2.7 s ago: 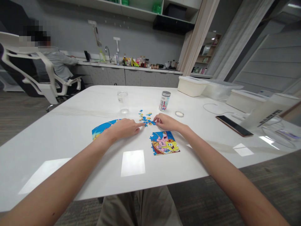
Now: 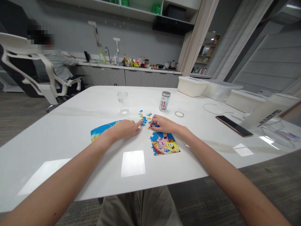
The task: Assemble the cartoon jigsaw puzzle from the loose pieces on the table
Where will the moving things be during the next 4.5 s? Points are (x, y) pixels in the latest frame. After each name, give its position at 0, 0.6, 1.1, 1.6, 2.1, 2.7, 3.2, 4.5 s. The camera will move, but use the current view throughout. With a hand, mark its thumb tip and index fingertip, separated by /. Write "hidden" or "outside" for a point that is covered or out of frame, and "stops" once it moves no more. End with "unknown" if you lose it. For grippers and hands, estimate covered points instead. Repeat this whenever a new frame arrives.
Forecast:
left hand: (138, 129)/(141, 123) (126, 129)/(116, 130) (131, 129)/(121, 131) (133, 129)/(123, 131) stops

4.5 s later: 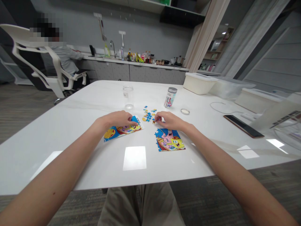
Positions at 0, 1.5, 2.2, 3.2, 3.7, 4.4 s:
right hand: (159, 122)/(155, 122) (158, 122)/(153, 122) (163, 118)/(159, 117) (161, 122)/(162, 122) (162, 123)/(161, 122) (163, 119)/(158, 118)

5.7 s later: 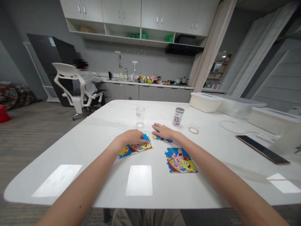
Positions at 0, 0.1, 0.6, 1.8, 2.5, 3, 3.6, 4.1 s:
right hand: (153, 133)/(152, 126) (154, 133)/(153, 127) (161, 133)/(158, 129) (166, 139)/(162, 132) (162, 139)/(155, 137) (161, 137)/(156, 134) (165, 133)/(166, 127) (163, 135)/(161, 128)

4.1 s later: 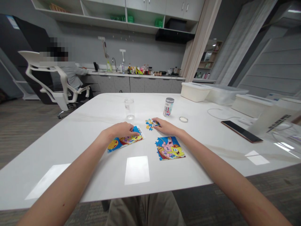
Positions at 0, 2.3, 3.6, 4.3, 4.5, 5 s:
right hand: (154, 127)/(151, 120) (158, 119)/(157, 118) (158, 121)/(157, 121) (157, 126)/(156, 124) stops

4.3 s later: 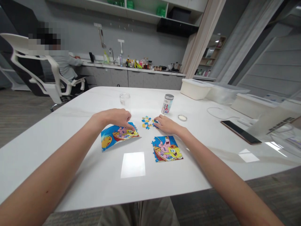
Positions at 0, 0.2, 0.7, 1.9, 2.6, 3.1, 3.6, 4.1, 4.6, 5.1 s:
left hand: (134, 130)/(126, 124) (131, 136)/(123, 130) (135, 126)/(128, 131) (124, 128)/(118, 126) (128, 129)/(120, 127) stops

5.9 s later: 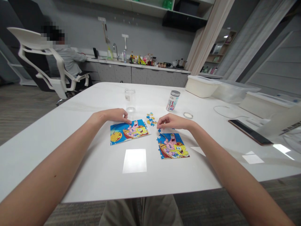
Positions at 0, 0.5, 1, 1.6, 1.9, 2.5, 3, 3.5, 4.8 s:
small blue puzzle piece: (159, 130) (157, 132) (157, 133) (164, 115) (167, 114) hidden hidden hidden hidden
small blue puzzle piece: hidden hidden hidden hidden hidden (173, 127) (172, 126) (171, 127) (156, 133)
right hand: (159, 128)/(158, 130) (159, 132)/(156, 134) (158, 134)/(156, 135) (166, 115)/(163, 116) (168, 116)/(166, 115) (169, 121)/(168, 120) (171, 127)/(172, 126) (171, 128)/(171, 127) (160, 133)/(157, 134)

